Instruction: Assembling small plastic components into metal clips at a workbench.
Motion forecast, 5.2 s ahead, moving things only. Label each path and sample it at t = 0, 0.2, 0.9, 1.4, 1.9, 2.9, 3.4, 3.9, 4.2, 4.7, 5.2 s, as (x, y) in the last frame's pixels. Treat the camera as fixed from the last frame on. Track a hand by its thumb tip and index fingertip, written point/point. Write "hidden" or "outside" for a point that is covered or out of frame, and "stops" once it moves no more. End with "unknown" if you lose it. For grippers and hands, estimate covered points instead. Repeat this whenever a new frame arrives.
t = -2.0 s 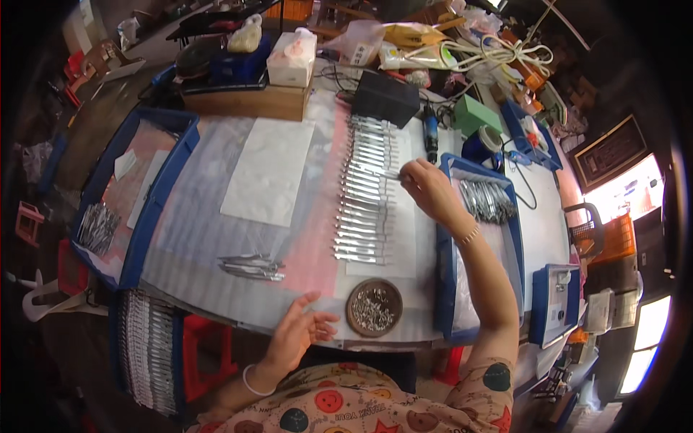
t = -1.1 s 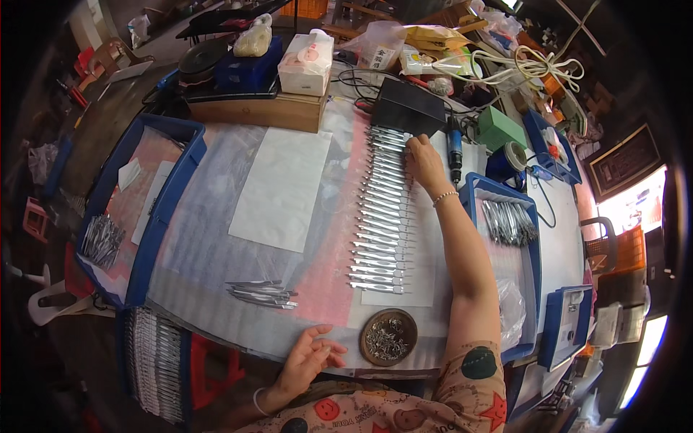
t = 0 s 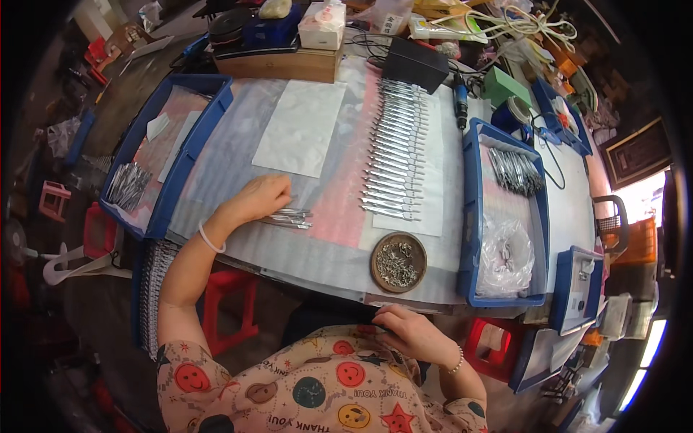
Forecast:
slim metal clip lever: (277, 210) (289, 184) (365, 309) (365, 324) (365, 328) (369, 300) (366, 312) (361, 302) (357, 312) (386, 308) (377, 310)
shiny metal clip body: hidden hidden hidden hidden hidden hidden hidden hidden (512, 174) (393, 304) (385, 308)
left hand: (287, 196)/(282, 193) (288, 189)/(285, 181) (355, 324)/(352, 312) (363, 332)/(362, 330) (364, 334)/(367, 331) (350, 291)/(360, 291) (361, 298)/(372, 299) (357, 289)/(370, 291) (358, 300)/(368, 297) (378, 308)/(384, 303) (375, 318)/(376, 313)
right hand: (383, 336)/(381, 323) (363, 325)/(360, 311) (373, 299)/(364, 303) (371, 307)/(364, 312) (369, 306)/(362, 313) (421, 321)/(420, 303) (508, 171)/(509, 168) (502, 159)/(502, 155) (512, 171)/(514, 172) (404, 314)/(400, 307) (380, 316)/(383, 306)

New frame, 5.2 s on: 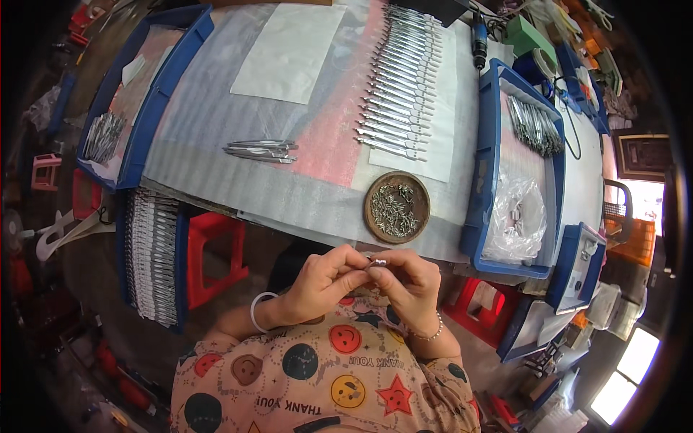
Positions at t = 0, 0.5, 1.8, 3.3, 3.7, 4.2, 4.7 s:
slim metal clip lever: (367, 265) (371, 271) (369, 269) (390, 284) (400, 287) (405, 291) (401, 293)
shiny metal clip body: (377, 263) (380, 268) (370, 271) (392, 284) (401, 287) (406, 291) (402, 293)
left hand: (365, 275)/(366, 268) (369, 277)/(369, 272) (378, 255)/(376, 254) (410, 274)/(402, 270) (421, 265)/(413, 272) stops
right hand: (371, 273)/(375, 261) (378, 274)/(380, 266) (381, 233)/(387, 241) (420, 251)/(420, 258) (430, 253)/(429, 262) (433, 257)/(432, 267) (432, 258)/(429, 268)

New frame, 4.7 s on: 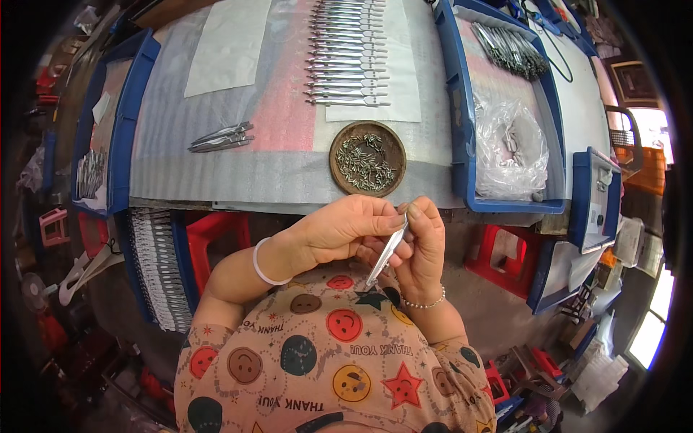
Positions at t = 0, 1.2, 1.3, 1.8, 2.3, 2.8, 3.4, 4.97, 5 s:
slim metal clip lever: (387, 252) (376, 252) (373, 248) (385, 234) (368, 239) (352, 252) (353, 258) (338, 238) (337, 237)
shiny metal clip body: (388, 252) (379, 253) (376, 249) (390, 235) (371, 239) (355, 252) (355, 258) (340, 238) (339, 237)
small white plastic tip: hidden hidden hidden (504, 139) (393, 234) (380, 246) (366, 244) (349, 213) (346, 213)
left hand: (400, 215)/(398, 230) (379, 227)/(393, 255) (376, 224)/(391, 252) (382, 234)/(392, 243) (373, 249)/(369, 228) (370, 257)/(373, 243) (357, 232)/(370, 253) (334, 211)/(354, 230) (331, 211)/(352, 229)
right hand: (415, 206)/(414, 219) (514, 141)/(515, 141) (510, 141)/(511, 143) (505, 153)/(506, 145) (404, 242)/(404, 229) (388, 257)/(383, 239) (374, 173)/(372, 183) (367, 159)/(363, 154) (374, 159)/(372, 152)

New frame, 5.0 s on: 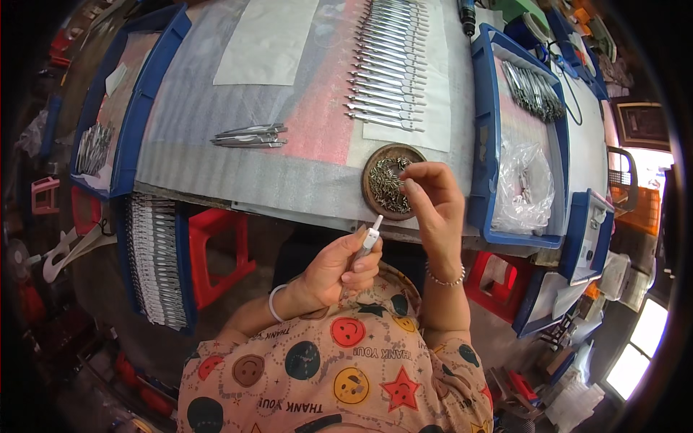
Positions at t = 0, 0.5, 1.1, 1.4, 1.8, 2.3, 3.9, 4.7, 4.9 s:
slim metal clip lever: (361, 254) (359, 253) (363, 251) (366, 251) (372, 251) (379, 260) (361, 251) stops
shiny metal clip body: (363, 254) (361, 253) (365, 251) (368, 251) (373, 251) (380, 260) (362, 251) stops
small white plastic tip: (372, 232) (371, 231) (374, 230) (378, 228) (382, 231) (389, 248) (371, 228) stops
tiny metal pin: (402, 181) (404, 184) (406, 186) (385, 236) (382, 240) (383, 254) (392, 227) (374, 236) hidden
left hand: (358, 228)/(376, 248) (356, 229)/(376, 247) (359, 227)/(377, 245) (363, 228)/(381, 242) (366, 229)/(382, 243) (378, 248)/(396, 248) (357, 228)/(381, 238) (358, 228)/(376, 247) (357, 229)/(373, 243)
right hand: (408, 185)/(406, 178) (402, 194)/(402, 180) (412, 190)/(414, 187) (390, 242)/(392, 238) (384, 245)/(389, 239) (386, 251)/(382, 242) (401, 220)/(403, 215) (377, 239)/(382, 225) (373, 240)/(377, 224)

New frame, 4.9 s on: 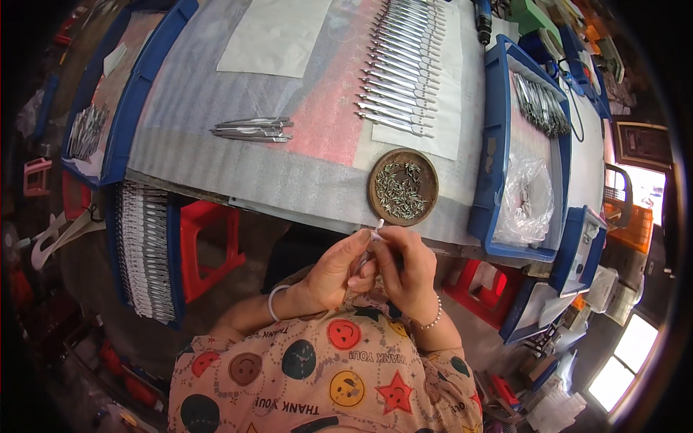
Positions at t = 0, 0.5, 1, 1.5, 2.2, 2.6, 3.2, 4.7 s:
slim metal clip lever: (365, 259) (367, 255) (371, 280) (372, 279) (373, 278) (360, 268) (368, 133) outside
shiny metal clip body: (366, 259) (368, 255) (372, 280) (373, 279) (374, 278) (361, 268) (371, 131) outside
small white plastic tip: (377, 232) (379, 232) (391, 260) (391, 261) (391, 263) (379, 248) (408, 130) outside
left hand: (362, 233)/(376, 248) (367, 234)/(380, 244) (382, 248)/(398, 268) (392, 262)/(398, 275) (381, 247)/(396, 272) (374, 238)/(389, 251) (315, 172)/(342, 161) unknown
right hand: (378, 246)/(383, 230) (379, 246)/(378, 228) (436, 193)/(423, 203) (432, 204)/(420, 215) (429, 196)/(420, 207) (401, 253)/(393, 236) (436, 141)/(430, 130) (450, 51)/(450, 42)

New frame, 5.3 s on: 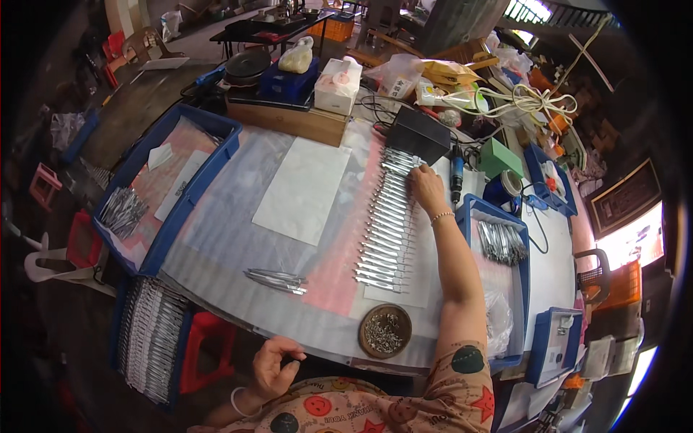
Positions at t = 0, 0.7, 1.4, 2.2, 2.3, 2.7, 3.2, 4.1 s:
slim metal clip lever: hidden hidden hidden (293, 265) (291, 263) (291, 248) (358, 358) (354, 388)
left hand: (298, 364)/(294, 349) (317, 358)/(315, 344) (283, 285)/(285, 277) (295, 258)/(290, 250) (293, 261)/(289, 253) (294, 257)/(290, 253) (339, 366)/(331, 360) (355, 389)/(356, 386)
right hand: (416, 181)/(416, 178) (420, 176)/(422, 175) (409, 265)/(406, 251) (336, 393)/(333, 383) (332, 393)/(329, 382) (324, 394)/(322, 384) (369, 355)/(365, 352) (359, 371)/(352, 374)

